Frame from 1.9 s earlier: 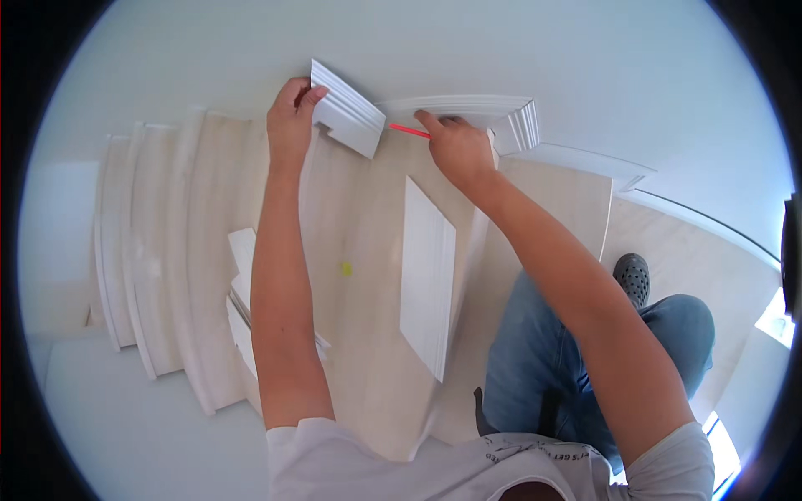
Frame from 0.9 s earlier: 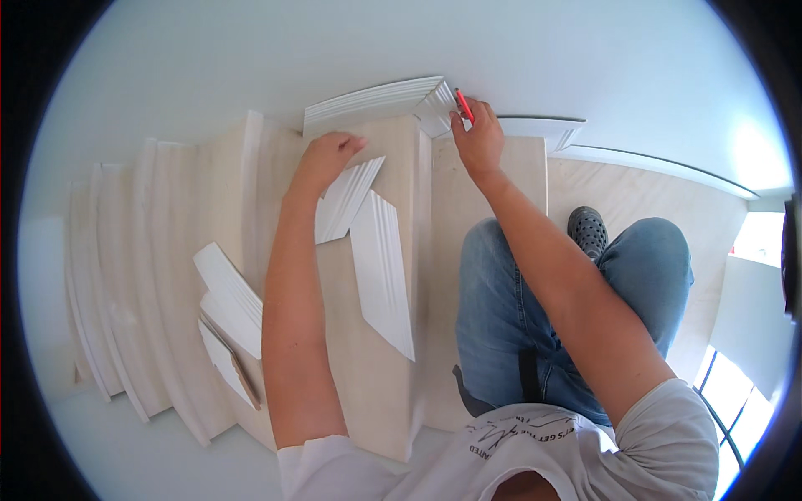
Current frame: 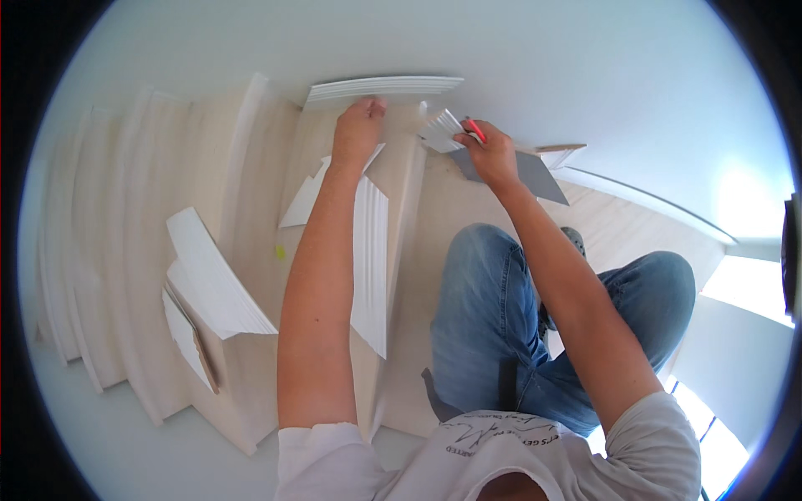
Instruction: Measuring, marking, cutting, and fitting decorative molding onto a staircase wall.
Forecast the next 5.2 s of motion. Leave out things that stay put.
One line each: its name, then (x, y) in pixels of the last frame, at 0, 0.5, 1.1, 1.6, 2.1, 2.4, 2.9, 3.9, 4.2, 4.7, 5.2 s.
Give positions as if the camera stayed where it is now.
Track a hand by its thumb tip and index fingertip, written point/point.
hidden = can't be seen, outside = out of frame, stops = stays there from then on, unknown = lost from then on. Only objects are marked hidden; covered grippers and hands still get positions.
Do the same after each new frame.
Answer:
red carpenter pencil: (476, 130) (412, 44) (309, 51) (308, 55) (292, 54) (297, 55) (293, 52) (494, 74) stops
notched white molding piece: (441, 130) (349, 46) (301, 74) (293, 76) (292, 72) (297, 72) (295, 70) stops
long white mitered molding: (378, 91) (328, 89) (354, 98) (344, 101) (360, 100) (372, 98) (377, 100) (385, 85) stops
left hand: (384, 101)/(375, 103) (358, 101)/(354, 90) (323, 104)/(323, 102) (317, 100)/(312, 105) (327, 87)/(308, 100) (336, 80)/(312, 95) (343, 77)/(312, 96) stops
right hand: (458, 134)/(463, 123) (375, 63)/(385, 48) (308, 77)/(319, 72) (302, 82)/(318, 78) (299, 71)/(318, 62) (306, 62)/(328, 53) (301, 59)/(325, 56) (472, 80)/(484, 87) (469, 75)/(475, 84) stops

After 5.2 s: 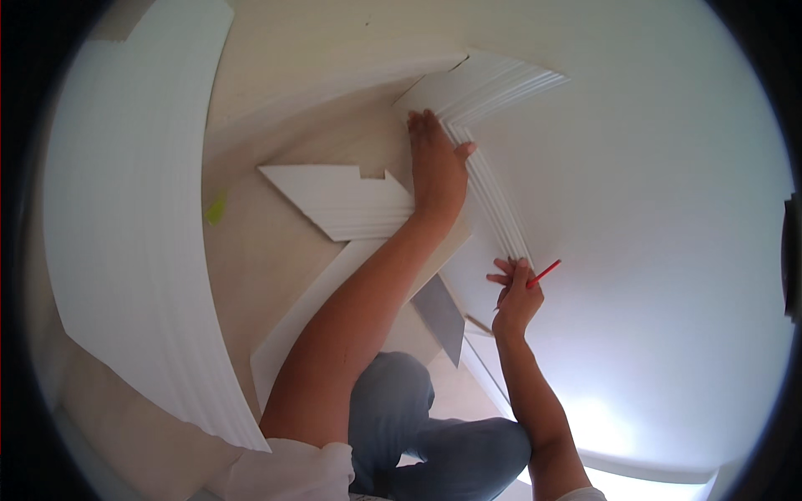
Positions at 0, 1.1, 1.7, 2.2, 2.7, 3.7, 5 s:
red carpenter pencil: (538, 278) (524, 61) (525, 66) (534, 82) (425, 328) hidden hidden
notched white molding piece: (345, 202) (345, 202) (345, 202) (345, 202) (345, 202) (345, 202) (438, 250)
long white mitered molding: (487, 195) (488, 195) (486, 197) (483, 196) (486, 201) (498, 229) (464, 197)
left hand: (468, 143)/(427, 112) (472, 143)/(431, 113) (470, 143)/(423, 112) (472, 143)/(426, 114) (472, 143)/(426, 115) (452, 141)/(424, 118) (462, 146)/(424, 133)
right hand: (525, 258)/(508, 260) (523, 84)/(534, 67) (521, 84)/(533, 65) (525, 94)/(529, 79) (426, 335)/(428, 327) (463, 124)/(464, 160) (471, 272)/(460, 278)

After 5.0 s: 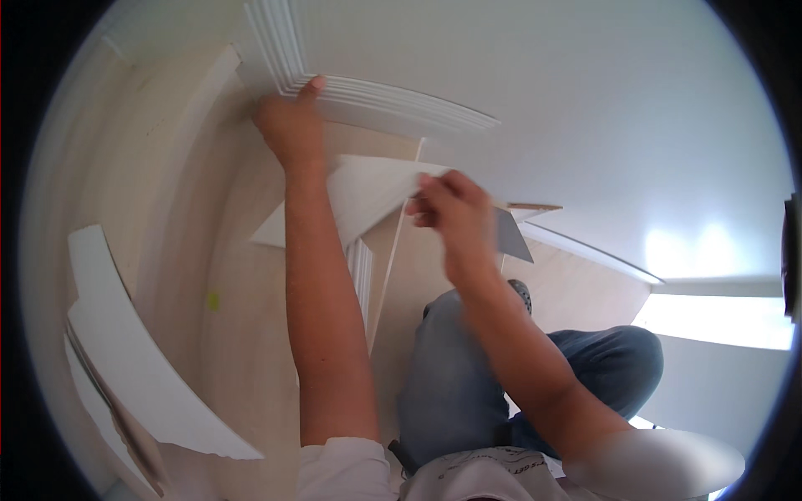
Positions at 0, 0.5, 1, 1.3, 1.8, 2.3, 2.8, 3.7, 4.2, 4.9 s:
notched white molding piece: (361, 194) (538, 179) (474, 160) (462, 161) (454, 151) (453, 150) (458, 150) (482, 143) (469, 153) (464, 146)
long white mitered molding: (382, 109) (390, 107) (387, 101) (390, 109) (390, 109) (387, 108) (390, 107) (369, 103) (393, 102) (410, 99)
left hand: (328, 79)/(295, 103) (318, 77)/(291, 104) (317, 71)/(284, 93) (318, 75)/(281, 99) (316, 73)/(281, 95) (310, 73)/(286, 99) (310, 76)/(291, 95) (298, 73)/(281, 91) (339, 67)/(319, 84) (429, 124)/(395, 99)
right hand: (430, 176)/(427, 189) (607, 186)/(598, 183) (508, 160)/(501, 152) (496, 149)/(493, 147) (452, 153)/(472, 180) (444, 151)/(462, 179) (433, 151)/(447, 185) (458, 125)/(466, 165) (452, 143)/(457, 195) (453, 152)/(438, 180)

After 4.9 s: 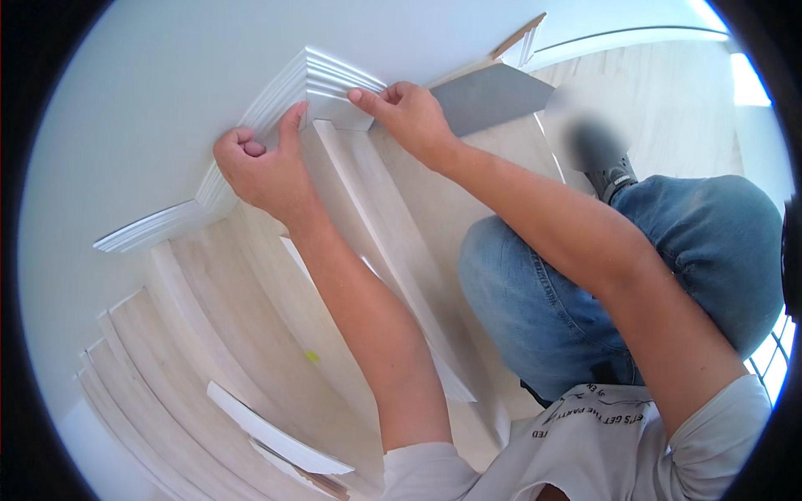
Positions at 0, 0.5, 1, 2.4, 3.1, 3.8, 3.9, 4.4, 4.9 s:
long white gray-backed molding: (482, 99) (482, 99) (482, 99) (482, 99) (471, 101) (458, 69) (455, 69) (453, 64) (449, 70)
left hand: (302, 107)/(253, 137) (309, 108)/(252, 135) (309, 111)/(257, 137) (317, 101)/(261, 134) stops
right hand: (349, 97)/(384, 115) (351, 83)/(378, 118) (349, 87)/(382, 114) (365, 101)/(390, 114) (562, 98)/(551, 70) (542, 19)/(538, 33) (540, 17)/(537, 34) (529, 13)/(524, 35) (492, 27)/(492, 52)

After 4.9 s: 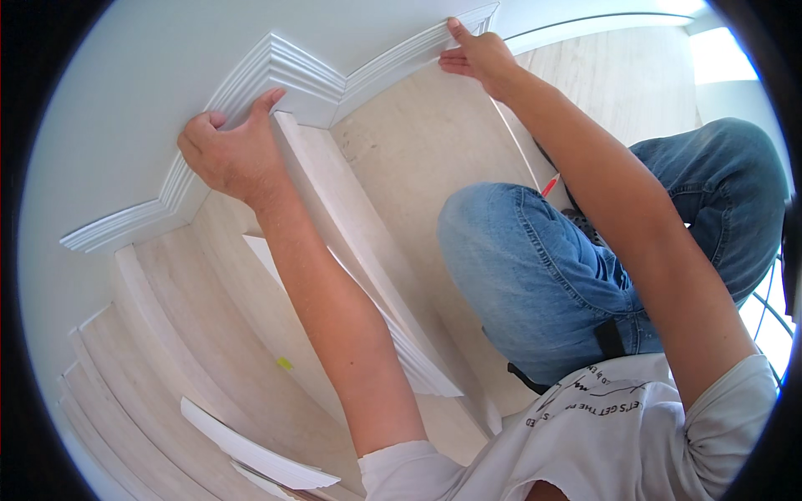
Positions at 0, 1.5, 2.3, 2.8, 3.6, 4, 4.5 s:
long white mitered molding: (227, 108) (210, 119) (191, 134) (184, 133) (197, 143) stops
long white gray-backed molding: (406, 59) (437, 46) (437, 46) (437, 46) (447, 45) (439, 47) (440, 51)
small white mitered molding: (485, 21) (476, 50) (451, 57) (456, 47) (453, 47) stops
left hand: (279, 91)/(224, 124) (253, 101)/(205, 137) (222, 119)/(191, 149) (223, 116)/(194, 145) (397, 61)/(371, 86) (395, 44)/(369, 81) (398, 42)/(370, 80)
right hand: (448, 20)/(448, 46) (456, 25)/(476, 43) (468, 54)/(456, 48) (457, 83)/(459, 47) (463, 66)/(456, 42) (460, 64)/(451, 47) (466, 62)/(456, 43)

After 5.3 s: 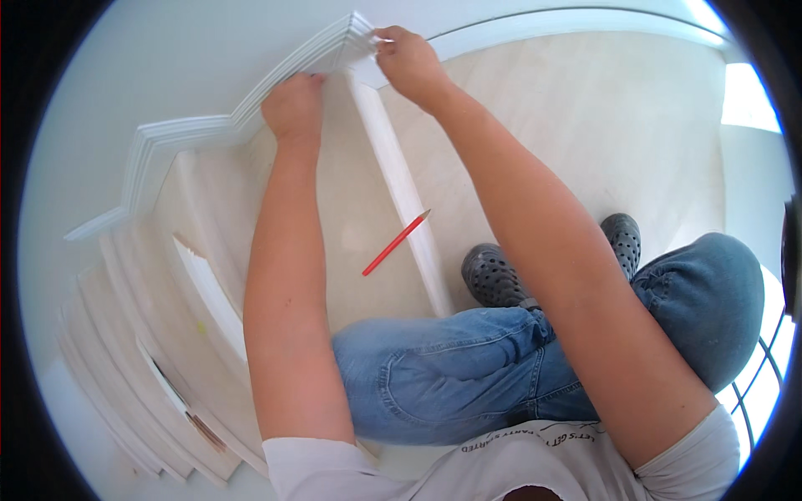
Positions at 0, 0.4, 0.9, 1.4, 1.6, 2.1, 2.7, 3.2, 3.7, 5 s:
long white gray-backed molding: (298, 70) (284, 82) (288, 79) (293, 77) (287, 77) (296, 77) (288, 76) (266, 95) stops
small white mitered molding: (362, 48) (366, 53) (374, 48) (379, 51) (375, 53) (388, 52) (383, 48) (374, 54) stops
left hand: (320, 78)/(305, 89) (305, 85)/(296, 102) (253, 109)/(248, 125) (260, 103)/(250, 124) (261, 100)/(248, 124) (272, 88)/(258, 115) (269, 97)/(265, 112) (199, 131)/(184, 147) (210, 129)/(195, 149) (212, 93)/(166, 129)
right hand: (383, 52)/(378, 34) (380, 54)/(384, 34) (386, 48)/(391, 27) (381, 49)/(392, 26) (381, 46)/(392, 23) (388, 44)/(396, 21) (390, 47)/(395, 21) (375, 53)/(386, 24) (380, 45)/(393, 24) (371, 55)/(389, 30)

